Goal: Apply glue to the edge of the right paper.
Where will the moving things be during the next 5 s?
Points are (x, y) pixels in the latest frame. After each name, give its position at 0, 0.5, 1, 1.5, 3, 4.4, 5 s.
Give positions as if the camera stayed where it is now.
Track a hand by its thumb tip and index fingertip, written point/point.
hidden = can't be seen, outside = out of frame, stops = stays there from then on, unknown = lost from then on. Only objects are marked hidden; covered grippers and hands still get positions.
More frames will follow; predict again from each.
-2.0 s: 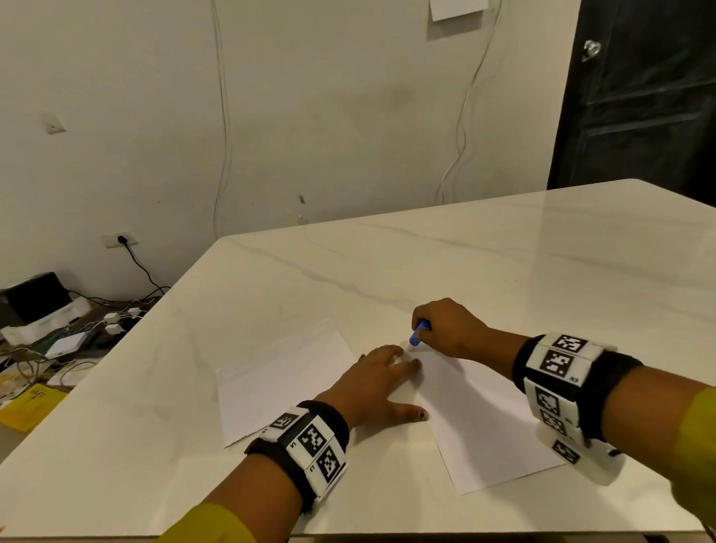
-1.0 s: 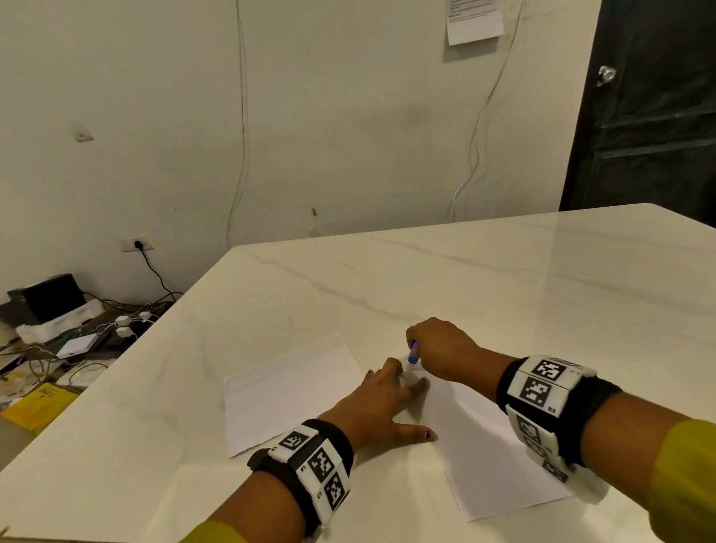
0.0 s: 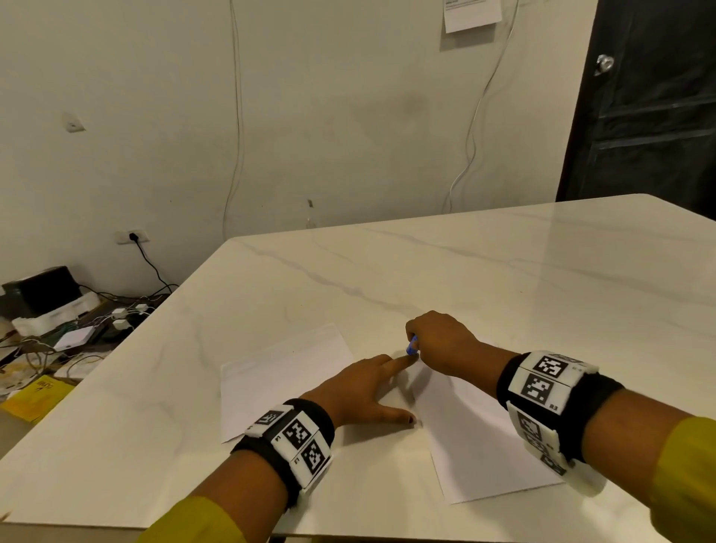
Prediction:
blue glue stick: (413, 347) (412, 350) (415, 366) (423, 387) (460, 483) (442, 446) (472, 427)
white paper sheet: (475, 428) (475, 428) (475, 428) (475, 428) (475, 428) (435, 402) (461, 403)
left hand: (416, 416)/(415, 352) (409, 387)/(401, 355) (396, 381)/(401, 358) (407, 381)/(401, 355) (432, 423)/(401, 352) (391, 415)/(396, 366) (390, 414)/(395, 366)
right hand: (422, 348)/(415, 342) (425, 350)/(415, 343) (432, 364)/(417, 359) (439, 384)/(422, 379) (472, 477)/(436, 460) (451, 439)/(432, 439) (479, 420)/(462, 421)

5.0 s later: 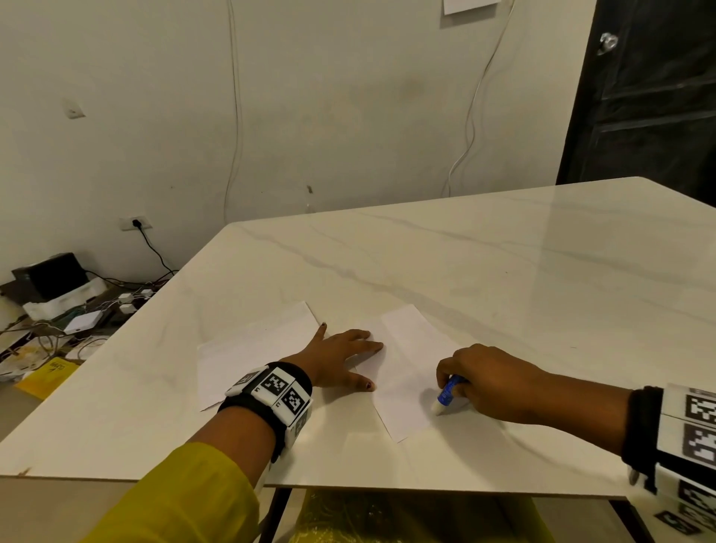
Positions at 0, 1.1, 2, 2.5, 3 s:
blue glue stick: (446, 393) (490, 369) (482, 366) (459, 338) (434, 314)
left hand: (374, 383)/(381, 341) (373, 386)/(378, 342) (437, 393)/(436, 343) stops
right hand: (452, 387)/(438, 388) (499, 368)/(482, 369) (494, 366)/(474, 361) (468, 339)/(456, 334) (442, 314)/(437, 309)

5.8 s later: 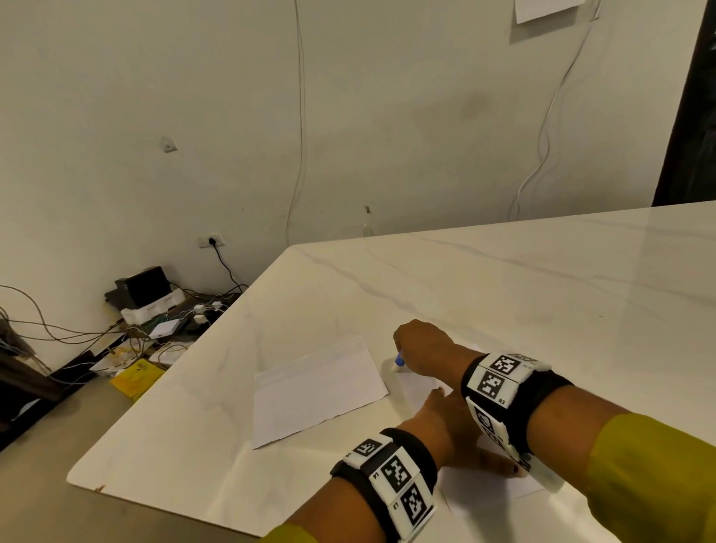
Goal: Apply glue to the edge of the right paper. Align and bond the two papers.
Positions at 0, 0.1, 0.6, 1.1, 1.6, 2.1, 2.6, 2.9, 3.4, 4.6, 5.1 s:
blue glue stick: (399, 360) (400, 361) (402, 362) (402, 361) (405, 361) (515, 315) (529, 328) stops
white paper sheet: (470, 484) (470, 484) (469, 474) (466, 453) (478, 434) (478, 434) (478, 434) (478, 434) (478, 434) hidden hidden
white paper sheet: (317, 389) (317, 389) (317, 389) (317, 389) (302, 385) (300, 385) (296, 375) (291, 380) (308, 394) (482, 422) (482, 425)
right hand: (402, 358)/(404, 349) (404, 359)/(405, 350) (408, 359)/(407, 350) (412, 357)/(414, 359) (407, 360)/(409, 352) (514, 329)/(520, 316) (530, 346)/(534, 331) (503, 349)/(542, 293) (445, 310)/(454, 328) (477, 360)/(489, 352) (479, 363)/(493, 362)

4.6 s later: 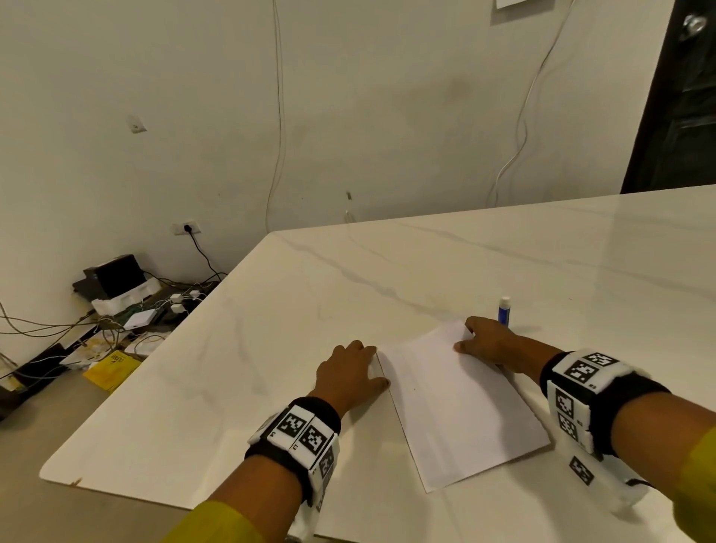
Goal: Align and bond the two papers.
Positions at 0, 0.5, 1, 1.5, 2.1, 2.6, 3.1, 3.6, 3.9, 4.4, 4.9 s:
white paper sheet: (459, 401) (459, 404) (461, 414) (463, 416) (463, 419) (452, 411) (444, 410) (448, 413) (445, 420) stops
left hand: (388, 378)/(374, 346) (384, 358)/(378, 349) (379, 357)/(375, 358) (378, 358)/(381, 358) (375, 362)/(377, 365) (356, 361)/(365, 365) (346, 364)/(358, 365) (368, 362)/(363, 367) (368, 361)/(367, 366) (376, 358)/(373, 368) (373, 370)/(372, 372)
right hand: (455, 343)/(466, 335) (456, 346)/(470, 344) (453, 351)/(464, 345) (453, 354)/(464, 340) (453, 349)/(460, 335) (450, 336)/(456, 336) (443, 341)/(451, 342) (440, 334)/(447, 342) (431, 321)/(432, 327) (433, 321)/(438, 331) (431, 323)/(436, 333)

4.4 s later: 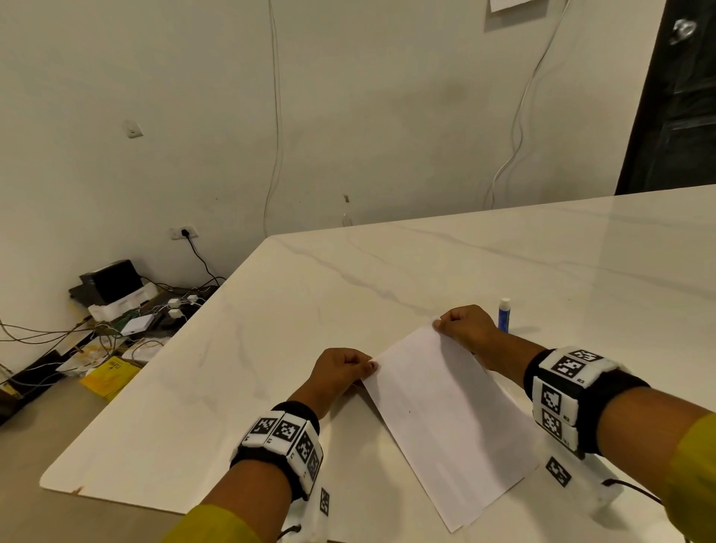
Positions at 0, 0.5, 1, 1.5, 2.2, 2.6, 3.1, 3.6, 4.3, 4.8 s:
white paper sheet: (450, 423) (450, 423) (452, 423) (455, 422) (441, 422) (427, 411) (415, 403) (410, 414) (397, 392) (400, 392)
left hand: (378, 360)/(375, 370) (376, 373)/(375, 375) (373, 371)/(370, 375) (370, 374)/(365, 378) (406, 330)/(401, 331) (383, 325)/(384, 329) (361, 328)/(362, 325) (399, 329)/(393, 300) (367, 338)/(371, 341) (362, 338)/(370, 329)
right hand: (434, 323)/(439, 333) (432, 325)/(437, 335) (440, 334)/(444, 341) (447, 339)/(453, 344) (423, 338)/(422, 344) (420, 343)/(419, 349) (443, 354)/(434, 358) (429, 356)/(416, 355) (445, 340)/(431, 333) (453, 350)/(442, 328)

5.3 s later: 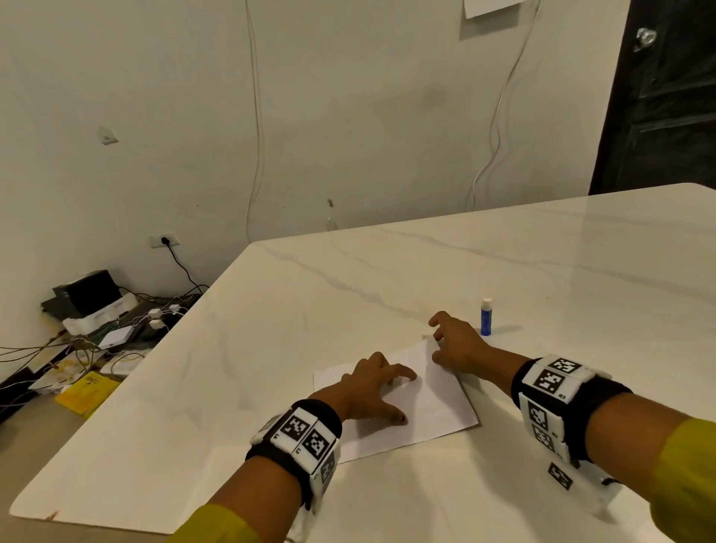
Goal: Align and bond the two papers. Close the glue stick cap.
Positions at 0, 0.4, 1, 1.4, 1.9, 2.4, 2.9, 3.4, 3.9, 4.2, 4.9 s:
blue glue stick: (486, 317) (486, 317) (486, 317) (486, 317) (486, 317) (486, 317) (486, 317) (486, 317) (486, 317) (485, 319) (430, 304)
yellow glue stick cap: hidden hidden hidden outside outside outside outside (584, 327) (537, 337) (538, 337) (543, 343)
left hand: (406, 423)/(414, 378) (403, 421)/(406, 378) (350, 427)/(358, 380) (416, 397)/(417, 364) (456, 370)/(457, 345) (428, 359)/(430, 337) (428, 356)/(429, 336) (479, 342)/(459, 308) (495, 323)/(467, 279) (485, 318)/(485, 295) (437, 297)/(415, 257)
right hand: (435, 357)/(431, 325) (419, 388)/(417, 399) (450, 380)/(448, 392) (495, 364)/(490, 369) (689, 302)/(701, 285) outside outside (575, 337)/(578, 333) (519, 351)/(533, 345) (513, 356)/(532, 341) (438, 325)/(428, 318)

